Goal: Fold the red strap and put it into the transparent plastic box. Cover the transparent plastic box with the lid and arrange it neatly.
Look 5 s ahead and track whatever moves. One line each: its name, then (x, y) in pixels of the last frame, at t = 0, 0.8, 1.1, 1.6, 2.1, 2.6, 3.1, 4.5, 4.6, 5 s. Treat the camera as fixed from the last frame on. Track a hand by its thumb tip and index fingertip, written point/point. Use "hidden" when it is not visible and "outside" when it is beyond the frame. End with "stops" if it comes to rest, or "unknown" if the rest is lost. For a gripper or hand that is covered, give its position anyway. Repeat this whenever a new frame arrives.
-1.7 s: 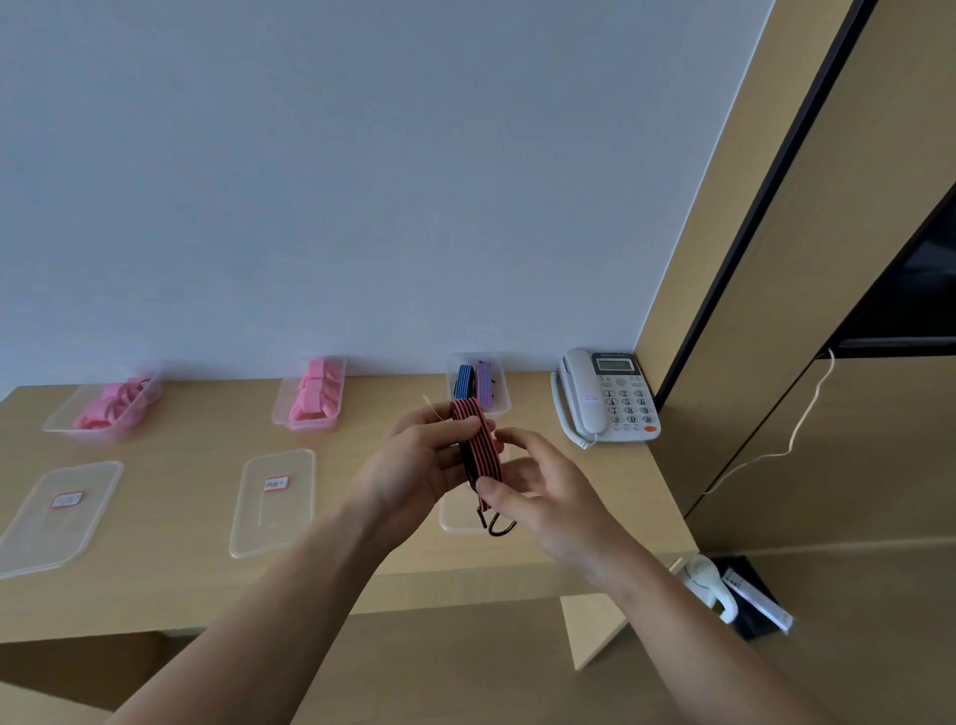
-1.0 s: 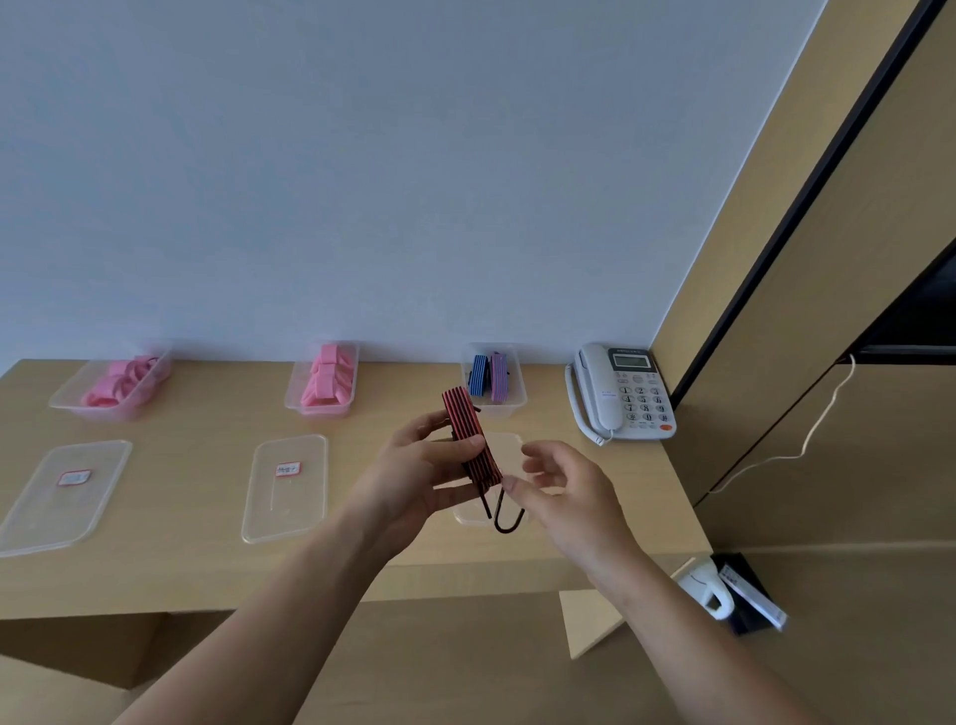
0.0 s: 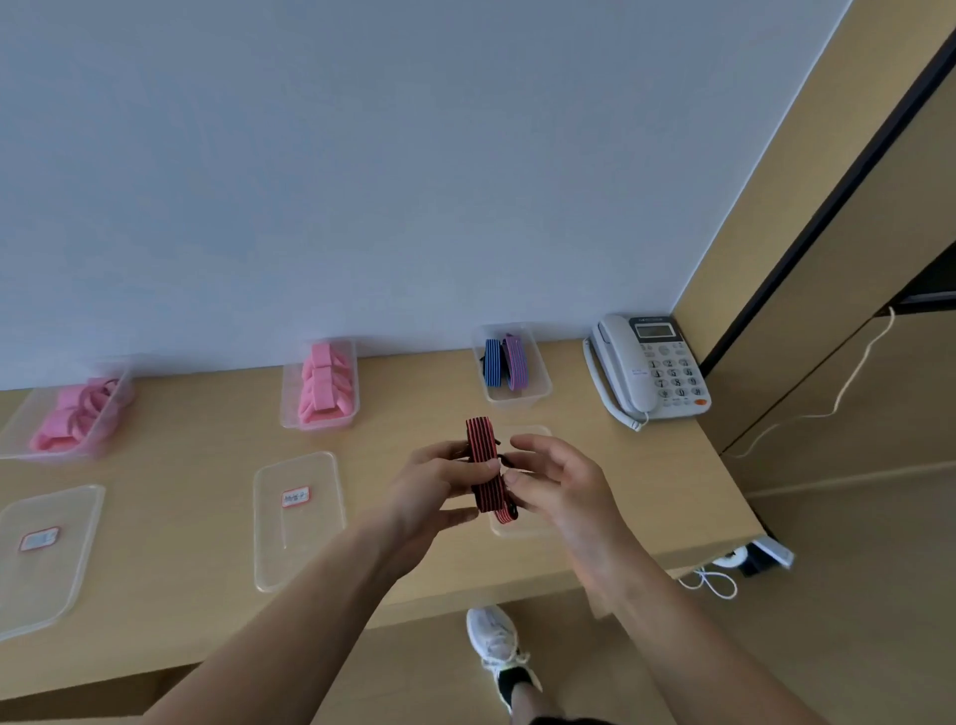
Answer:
red striped strap: (490, 468) (524, 357) (511, 367) (514, 359) (507, 351) (512, 368) (517, 376) stops
clear labeled lid: (524, 481) (524, 481) (524, 481) (524, 481) (524, 481) (524, 481) (524, 481) (502, 470) (508, 437) (507, 365)
left hand: (498, 469)/(498, 454) (511, 371)/(500, 388) (495, 396)/(485, 385) (493, 403)/(486, 389) (494, 401)/(482, 385) (498, 401)/(495, 378) (502, 383)/(497, 381) (442, 439)/(444, 435) (443, 418)/(449, 419) (480, 360)/(477, 368)
right hand: (509, 471)/(511, 439) (523, 368)/(511, 362) (515, 378)/(506, 383) (517, 376)/(498, 369) (515, 375)/(502, 359) (529, 387)/(502, 374) (531, 384)/(510, 377) (468, 493)/(486, 446) (472, 461)/(494, 416) (480, 379)/(497, 349)

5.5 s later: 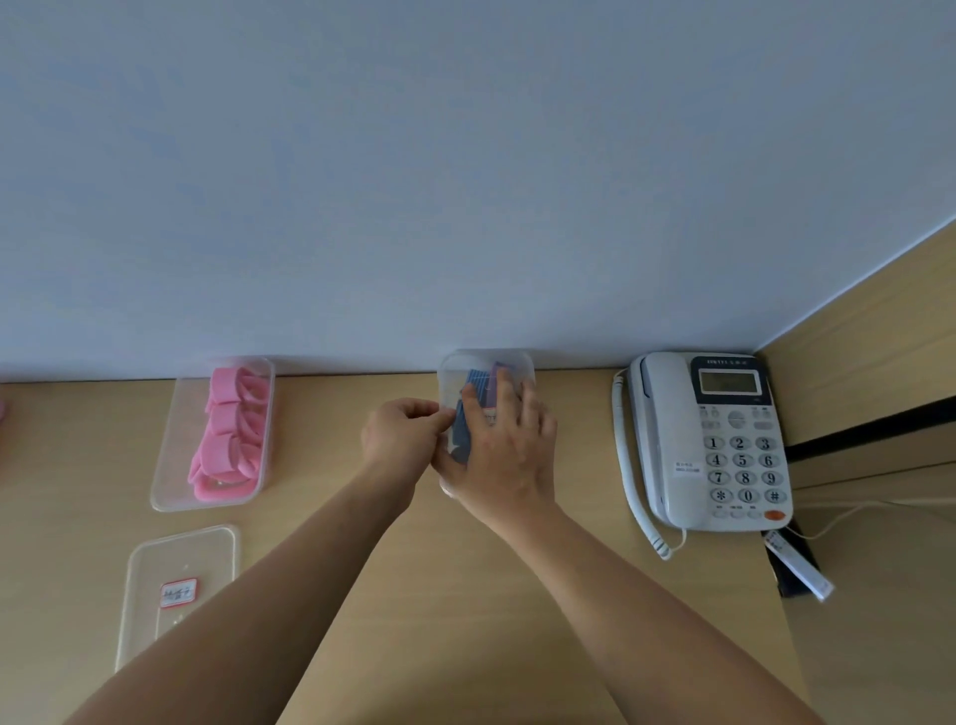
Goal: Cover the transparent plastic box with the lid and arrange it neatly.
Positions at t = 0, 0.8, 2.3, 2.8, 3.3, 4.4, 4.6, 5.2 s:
clear box with striped straps: (488, 419) (493, 439) (504, 450) (495, 447) (496, 424) (489, 423) stops
clear labeled lid: (488, 419) (492, 442) (506, 448) (496, 446) (496, 422) stops
left hand: (451, 410)/(447, 415) (454, 436)/(443, 425) (460, 429)/(447, 367) (454, 442)/(450, 379) (457, 418)/(445, 356) (323, 512)/(328, 481) (325, 509)/(332, 478) (110, 566)/(121, 542)
right hand: (439, 433)/(473, 386) (432, 474)/(477, 405) (471, 424)/(476, 366) (434, 506)/(500, 410) (441, 489)/(494, 386) (445, 469)/(485, 418) (445, 467)/(484, 415) (119, 633)/(193, 549)

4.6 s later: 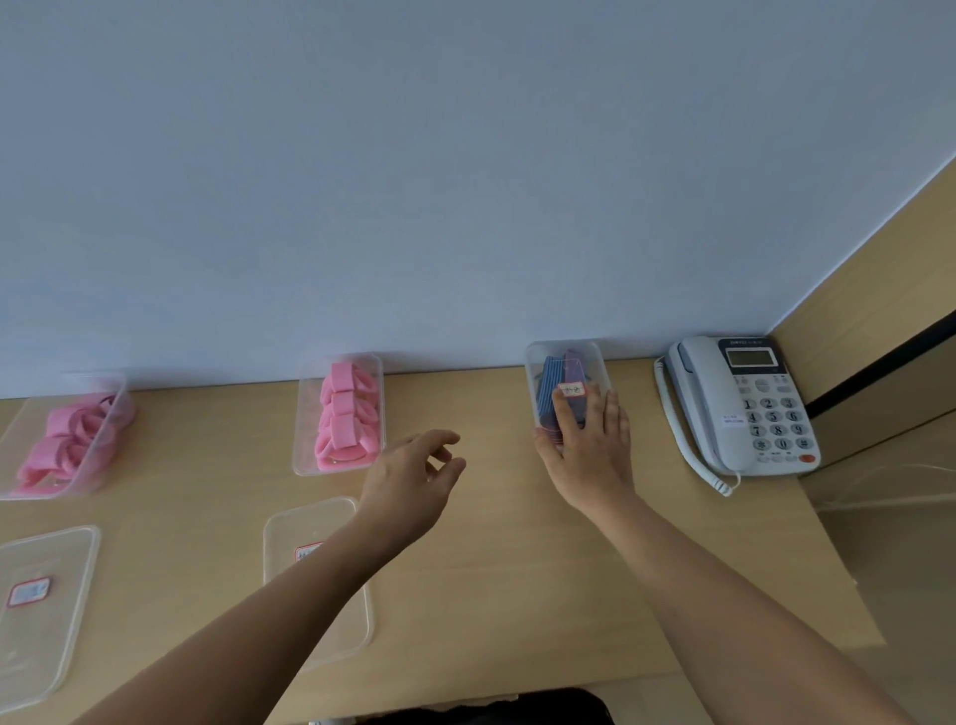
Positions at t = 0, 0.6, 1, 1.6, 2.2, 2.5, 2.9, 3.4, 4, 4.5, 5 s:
clear labeled lid: (317, 576) (317, 576) (292, 577) (345, 405) (346, 441) (349, 443) (348, 443) (342, 442) (339, 439) (337, 421) (337, 409)
clear box with pink straps: (341, 416) (341, 416) (341, 416) (341, 416) (342, 441) (345, 444) (346, 445) (340, 444) (339, 444) (339, 426) (339, 414)
left hand: (457, 455)/(456, 433) (271, 518)/(275, 500) (198, 528)/(208, 517) (299, 393)/(304, 397) (306, 425)/(302, 430) (303, 427)/(301, 423) (303, 427)/(312, 377) (300, 428)/(296, 397) (303, 483)/(292, 427) (311, 483)/(293, 405) (248, 479)/(247, 445)
right hand: (541, 426)/(562, 388) (285, 572)/(331, 508) (219, 628)/(263, 542) (280, 425)/(326, 375) (321, 412)/(351, 380) (329, 412)/(360, 370) (328, 412)/(357, 375) (333, 466)/(377, 416) (328, 470)/(378, 420) (309, 469)/(376, 399) (278, 455)/(299, 423)

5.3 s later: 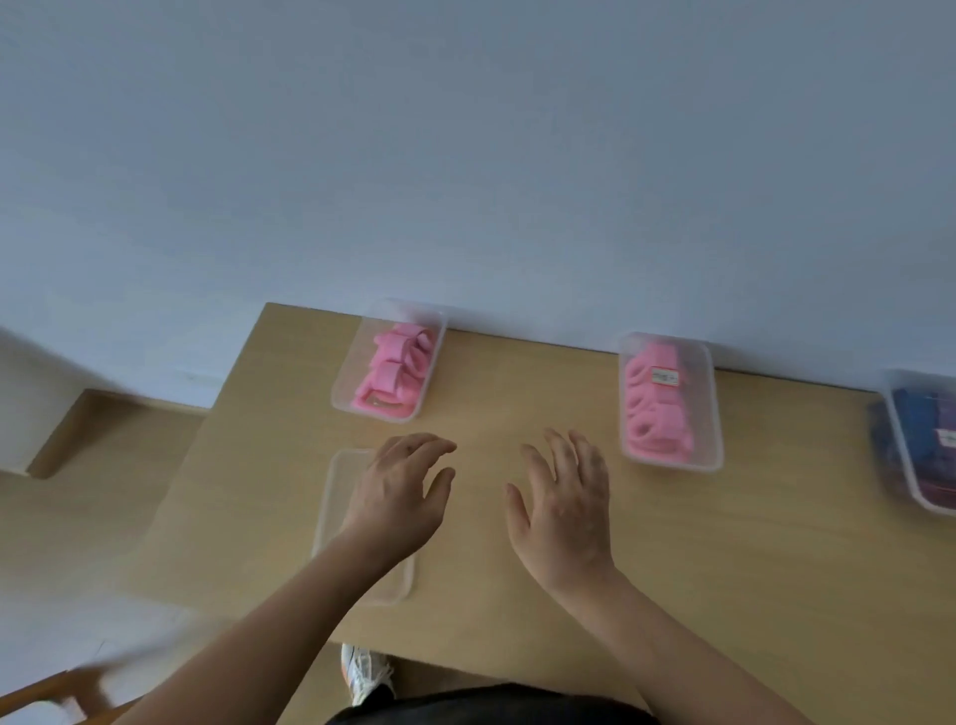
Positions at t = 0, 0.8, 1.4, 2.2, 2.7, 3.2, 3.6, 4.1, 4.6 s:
clear labeled lid: (363, 525) (356, 496) (415, 360) (424, 366) stops
clear box with pink straps: (393, 363) (393, 363) (393, 363) (413, 363) (411, 369) (413, 372) (407, 369) (414, 371) (413, 374)
left hand: (442, 480)/(448, 453) (288, 412)/(297, 399) (379, 344)/(382, 357) (377, 357)/(379, 365) (373, 358)/(388, 297) (370, 359)/(395, 301) (375, 356)/(395, 301) (369, 394)/(372, 344) (376, 413)/(369, 357)
right hand: (515, 492)/(529, 456) (281, 557)/(326, 481) (351, 377)/(401, 334) (350, 377)/(412, 331) (401, 349)/(429, 318) (398, 350)/(424, 312) (359, 402)/(419, 353) (409, 350)/(442, 314) (406, 349)/(442, 311)

